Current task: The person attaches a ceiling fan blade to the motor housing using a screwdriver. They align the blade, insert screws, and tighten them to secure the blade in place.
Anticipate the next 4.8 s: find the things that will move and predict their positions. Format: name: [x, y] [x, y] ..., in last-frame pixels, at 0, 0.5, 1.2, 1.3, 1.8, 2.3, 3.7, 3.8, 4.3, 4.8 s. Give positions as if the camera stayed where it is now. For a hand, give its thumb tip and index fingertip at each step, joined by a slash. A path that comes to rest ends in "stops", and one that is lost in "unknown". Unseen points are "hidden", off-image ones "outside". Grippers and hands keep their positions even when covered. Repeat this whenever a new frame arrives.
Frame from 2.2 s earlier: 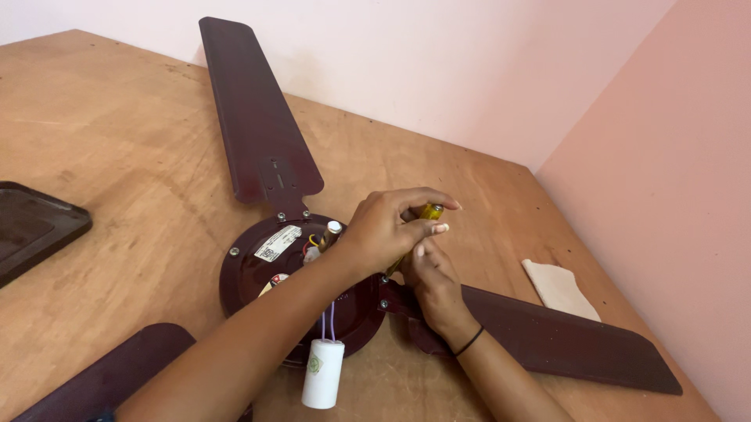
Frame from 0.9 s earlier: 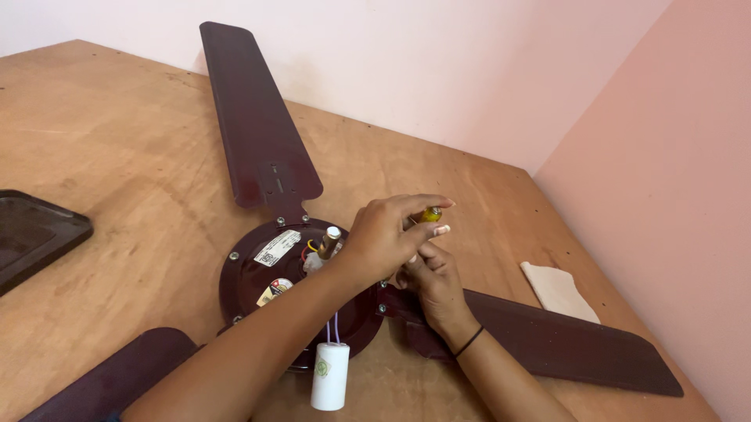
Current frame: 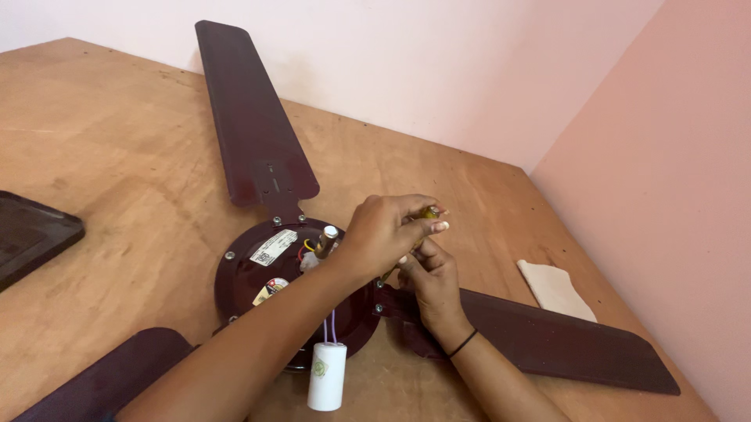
yellow-handled screwdriver: [410, 240] [408, 239] [409, 240] [409, 240] [411, 240] [416, 247] [405, 254] [404, 255] [408, 258] [407, 261]
left hand: [440, 222]/[438, 206] [436, 224]/[436, 214] [436, 231]/[435, 208] [433, 231]/[430, 207] [433, 230]/[433, 214] [436, 226]/[441, 214] [431, 245]/[425, 222] [428, 246]/[423, 222] [434, 240]/[438, 215] [432, 241]/[439, 225]
right hand: [398, 252]/[396, 249] [407, 248]/[392, 242] [397, 252]/[391, 254] [399, 251]/[391, 252] [405, 253]/[395, 255] [407, 256]/[398, 257] [400, 270]/[388, 264] stops

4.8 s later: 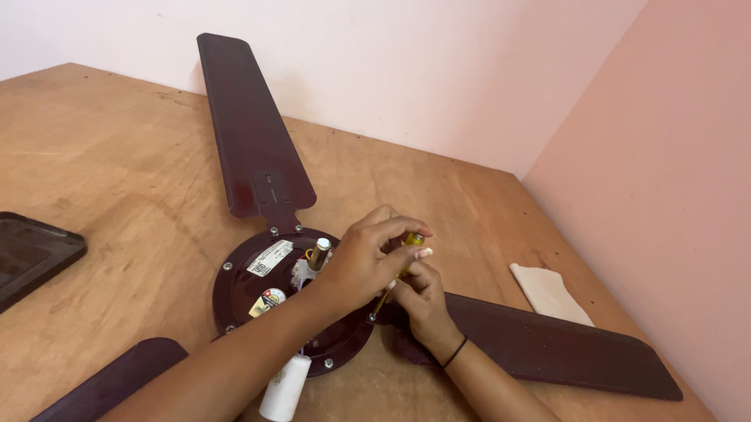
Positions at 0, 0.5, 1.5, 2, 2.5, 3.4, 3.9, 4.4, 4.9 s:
left hand: [421, 249]/[427, 233] [414, 247]/[426, 233] [415, 252]/[423, 233] [412, 241]/[421, 234] [416, 248]/[421, 233] [417, 243]/[428, 238] [422, 248]/[416, 236] [415, 246]/[419, 246] [408, 231]/[420, 235]
right hand: [391, 279]/[381, 275] [383, 283]/[376, 276] [393, 279]/[381, 275] [398, 272]/[377, 275] [389, 286]/[381, 274] [401, 276]/[379, 284] [398, 274]/[379, 282] [417, 273]/[376, 270] [387, 283]/[368, 280]

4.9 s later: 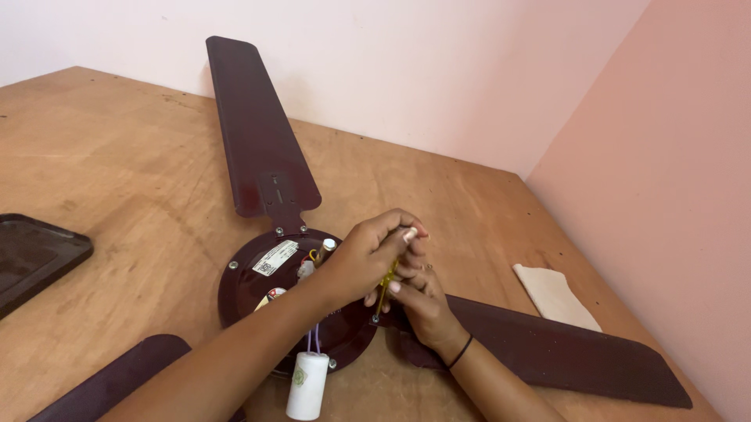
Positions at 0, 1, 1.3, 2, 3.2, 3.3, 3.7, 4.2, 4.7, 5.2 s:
yellow-handled screwdriver: [391, 274] [401, 263] [390, 269] [389, 276] [399, 268] stops
left hand: [411, 229]/[423, 234] [428, 220]/[438, 230] [415, 211]/[418, 220] [416, 243]/[412, 207] [426, 253]/[411, 237] [425, 247]/[409, 234] [426, 246]/[408, 233] [427, 252]/[407, 235] [423, 250]/[407, 242] [415, 256]/[413, 242]
right hand: [391, 281]/[372, 279] [422, 256]/[402, 263] [391, 272]/[374, 274] [393, 282]/[382, 282] [392, 279]/[387, 277] [397, 273]/[389, 276] [400, 273]/[387, 278] [397, 277]/[385, 277] [395, 282]/[388, 279] [389, 282]/[385, 285]

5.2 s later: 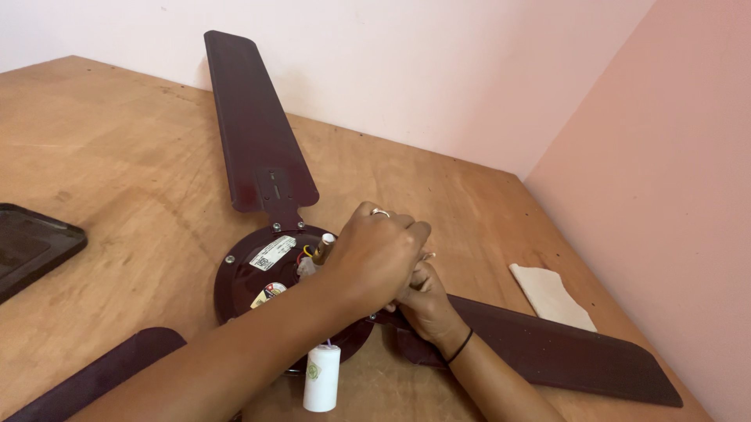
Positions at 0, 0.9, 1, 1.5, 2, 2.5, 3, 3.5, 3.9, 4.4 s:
left hand: [418, 257]/[416, 243] [413, 245]/[417, 242] [415, 238]/[421, 234] [428, 245]/[423, 226] [425, 245]/[419, 226] [422, 250]/[424, 226] [426, 242]/[433, 221] [454, 219]/[443, 232] [465, 226]/[445, 241] [448, 207]/[428, 235]
right hand: [391, 283]/[386, 286] [390, 278]/[378, 277] [389, 274]/[375, 281] [397, 273]/[377, 280] [402, 275]/[380, 272] [398, 279]/[383, 274] [390, 287]/[382, 264] [388, 283]/[378, 285] stops

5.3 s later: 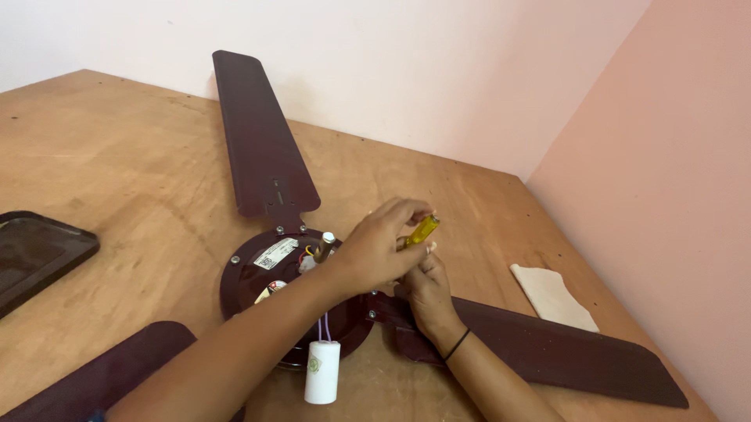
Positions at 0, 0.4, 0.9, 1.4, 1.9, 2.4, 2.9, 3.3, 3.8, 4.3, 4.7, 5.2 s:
yellow-handled screwdriver: [412, 245] [412, 247] [408, 246] [409, 247] [399, 250] [395, 244] [397, 246] stops
left hand: [428, 244]/[428, 207] [418, 241]/[420, 231] [414, 245]/[415, 236] [415, 250]/[412, 232] [422, 256]/[407, 249] [411, 236]/[401, 230] [416, 240]/[406, 240] [420, 244]/[409, 236] [417, 247]/[415, 242] [419, 253]/[407, 254] [421, 253]/[406, 256] [419, 251]/[410, 250]
right hand: [402, 255]/[393, 256] [405, 254]/[387, 241] [401, 256]/[382, 246] [399, 259]/[384, 252] [390, 270]/[389, 284] [391, 260]/[379, 245] [391, 261]/[383, 252] [392, 261]/[388, 260] [394, 262]/[379, 260] [388, 267]/[379, 272] [391, 265]/[380, 268] [393, 265]/[378, 261]

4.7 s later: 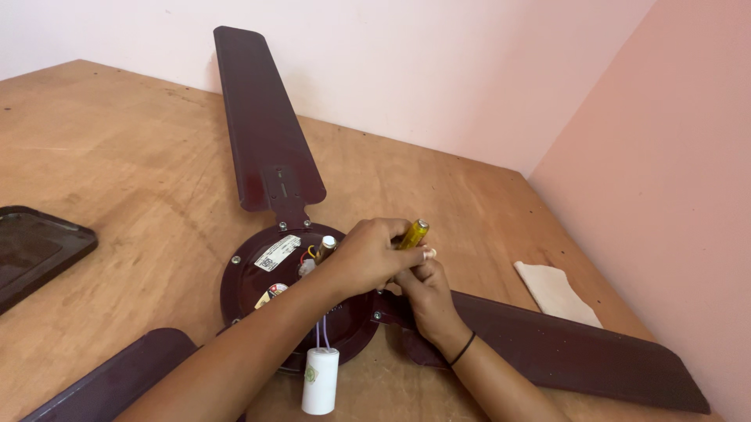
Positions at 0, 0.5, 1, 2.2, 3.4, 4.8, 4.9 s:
left hand: [429, 252]/[413, 255] [428, 251]/[418, 249] [428, 258]/[413, 253] [428, 251]/[421, 221] [433, 245]/[421, 248] [422, 236]/[417, 220] [419, 237]/[416, 223]
right hand: [397, 264]/[386, 266] [399, 264]/[384, 260] [395, 267]/[383, 277] [399, 256]/[387, 258] [402, 260]/[387, 269] [394, 258]/[386, 249] [395, 258]/[385, 249]

